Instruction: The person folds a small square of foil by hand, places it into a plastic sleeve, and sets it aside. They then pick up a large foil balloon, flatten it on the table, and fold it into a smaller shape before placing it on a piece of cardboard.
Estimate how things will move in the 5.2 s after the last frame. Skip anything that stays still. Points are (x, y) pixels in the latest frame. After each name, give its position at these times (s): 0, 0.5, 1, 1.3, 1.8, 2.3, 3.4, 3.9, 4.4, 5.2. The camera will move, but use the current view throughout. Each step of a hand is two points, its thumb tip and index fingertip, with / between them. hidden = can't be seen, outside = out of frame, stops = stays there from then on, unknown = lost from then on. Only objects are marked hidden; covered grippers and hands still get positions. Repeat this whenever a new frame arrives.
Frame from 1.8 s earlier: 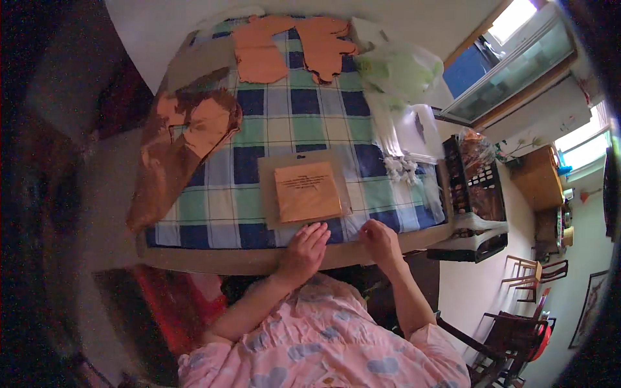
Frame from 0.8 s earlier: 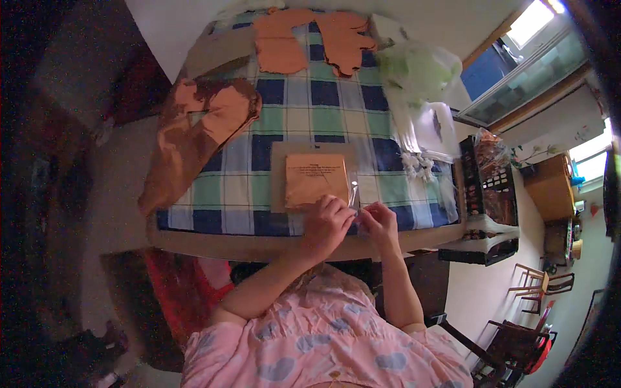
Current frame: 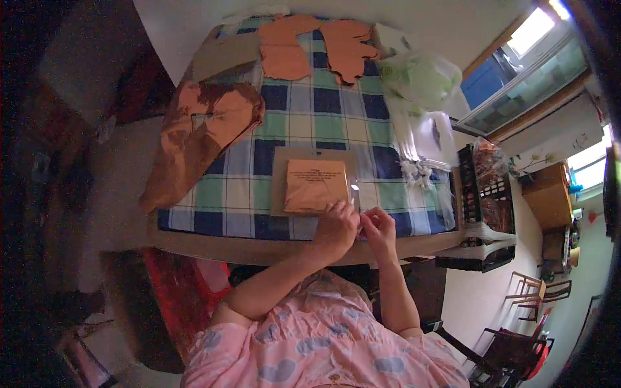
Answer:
clear plastic sleeve with folded copper foil: (315, 183) (327, 180) (333, 183) (324, 182) (323, 192) (320, 193) (321, 190) (321, 189) (318, 185) (288, 202)
left hand: (354, 226)/(351, 222) (113, 161)/(120, 156) (142, 164)/(142, 160) (226, 207)/(224, 195) (296, 239)/(297, 225) (291, 223)/(288, 221) (280, 214)/(279, 206) (276, 211)/(276, 204) (277, 208)/(276, 196) (249, 214)/(255, 204)
right hand: (363, 214)/(363, 217) (371, 211)/(372, 215) (377, 218)/(378, 207) (365, 232)/(363, 213) (364, 232)/(365, 223) (360, 222)/(361, 217) (324, 242)/(318, 217) (374, 205)/(373, 199) (357, 190)/(357, 185) (333, 204)/(331, 197)

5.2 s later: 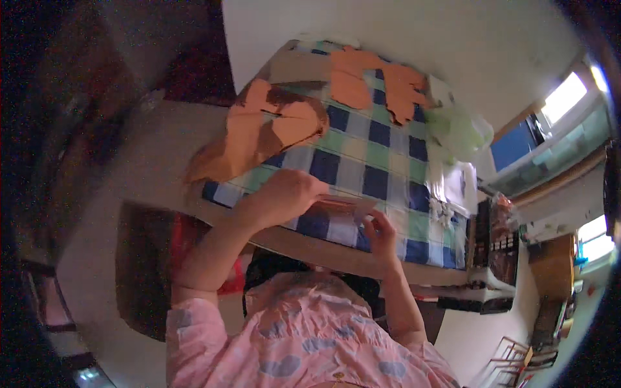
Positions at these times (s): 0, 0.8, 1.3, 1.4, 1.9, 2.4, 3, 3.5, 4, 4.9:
clear plastic sleeve with folded copper foil: (340, 206) (163, 250) hidden hidden hidden hidden hidden hidden hidden hidden
large copper foil letter A balloon: (262, 129) (262, 129) (262, 129) (262, 129) (265, 132) (263, 130) (264, 131) (260, 127) (251, 114) (373, 179)
left hand: (312, 201)/(318, 194) (158, 262)/(157, 258) (217, 172)/(219, 162) (280, 164)/(283, 159) (310, 140)/(308, 141) (311, 137)/(309, 131) (310, 137)/(308, 137) (306, 127)/(302, 123) (235, 84)/(233, 85) (373, 225)/(381, 220)
right hand: (372, 221)/(371, 214) (381, 226)/(377, 222) (359, 182)/(358, 177) (348, 180)/(345, 175) (343, 181)/(340, 177) (341, 180)/(339, 175) (342, 179)/(339, 175) (329, 153)/(326, 141) (331, 154)/(330, 139) (405, 167)/(402, 162)

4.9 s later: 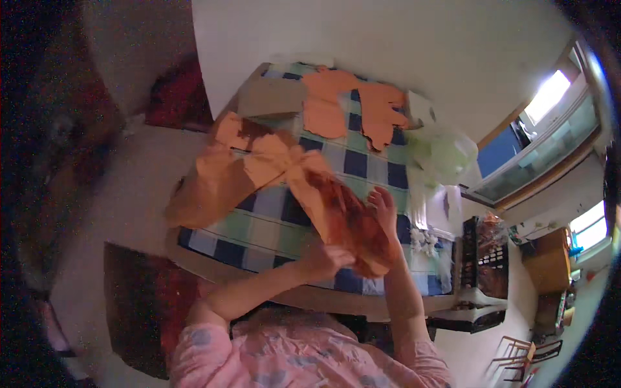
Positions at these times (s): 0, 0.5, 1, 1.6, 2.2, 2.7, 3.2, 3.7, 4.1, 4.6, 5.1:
large copper foil letter A balloon: (342, 215) (363, 227) (358, 215) (336, 198) (341, 202) stops
left hand: (345, 263)/(354, 257) (341, 284)/(348, 272) (317, 189)/(312, 173) (278, 181)/(273, 160) (274, 194)/(273, 183) (277, 198)/(278, 187) (278, 195)/(279, 186) (276, 199)/(276, 192) (277, 198)/(276, 190) (336, 169)/(337, 156) (364, 151)/(368, 140)
right hand: (377, 194)/(373, 189) (404, 222)/(416, 211) (390, 224)/(407, 207) (391, 211)/(403, 198) (373, 137)/(375, 133) (370, 139)/(374, 135) (370, 136)/(373, 138) (371, 134)/(371, 137) (371, 136)/(373, 139) (372, 139)/(377, 137) (370, 138)/(373, 141)

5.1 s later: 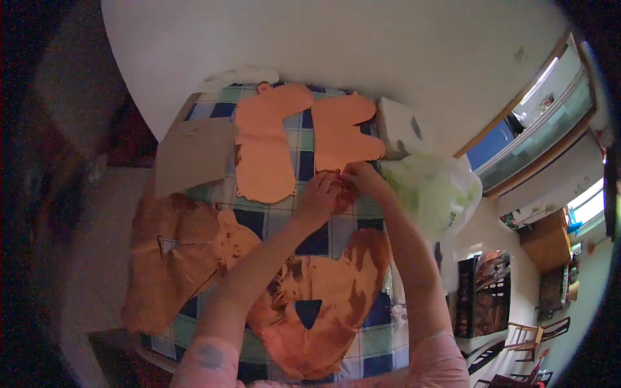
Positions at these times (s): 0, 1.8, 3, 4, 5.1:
copper foil letter E balloon: (344, 136) (317, 277) stops
copper foil letter L balloon: (264, 143) (264, 143) (269, 147) (271, 138) (280, 122)
left hand: (334, 197)/(339, 183) (260, 333)/(260, 318) (198, 175)/(206, 165) (277, 194)/(279, 189) (283, 163)/(287, 144)
right hand: (342, 177)/(347, 179) (306, 349)/(304, 337) (299, 201)/(291, 187) (288, 172)/(292, 170) (312, 131)/(312, 127)

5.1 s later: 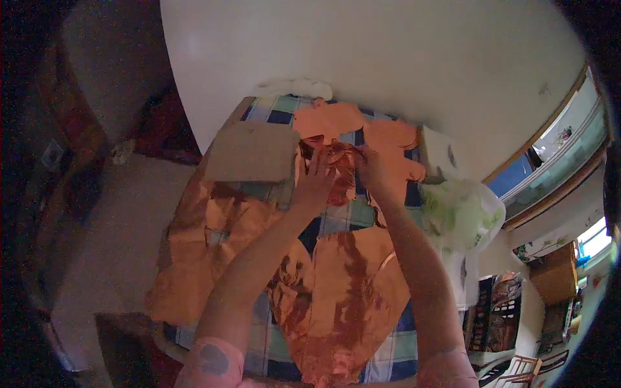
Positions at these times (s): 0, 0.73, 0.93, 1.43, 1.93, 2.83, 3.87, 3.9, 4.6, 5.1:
copper foil letter L balloon: (328, 144) (355, 83) (421, 72) (496, 115) (540, 138) hidden outside outside outside outside
left hand: (325, 183)/(331, 165) (324, 166)/(320, 154) (320, 161)/(318, 143) (315, 154)/(317, 139) (311, 126)/(303, 122) (557, 329)/(565, 256) (391, 376)/(405, 363) (375, 384)/(393, 378) (313, 358)/(323, 350) (314, 343)/(319, 331)
right hand: (356, 155)/(355, 151) (415, 94)/(418, 88) (492, 86)/(493, 80) (576, 107)/(584, 96) (587, 121)/(593, 115) unknown

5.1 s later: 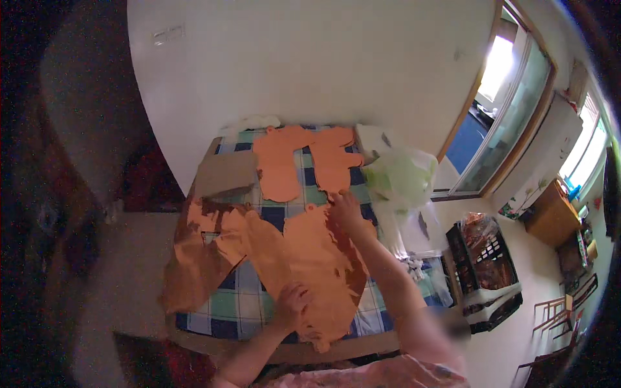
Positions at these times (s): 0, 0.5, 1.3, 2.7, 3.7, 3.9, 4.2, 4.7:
copper foil letter E balloon: (333, 160) (340, 156) (367, 152) (336, 155) (336, 256) (331, 259) stops
left hand: (309, 311)/(311, 299) (309, 310)/(313, 299) (328, 312)/(330, 301) (309, 307)/(311, 300) (290, 292)/(287, 279) (289, 295)/(285, 282) (323, 292)/(322, 274) (317, 298)/(322, 283)
right hand: (329, 209)/(332, 201) (345, 194)/(348, 188) (365, 199)/(368, 191) (329, 194)/(338, 182) (353, 278)/(352, 264) stops

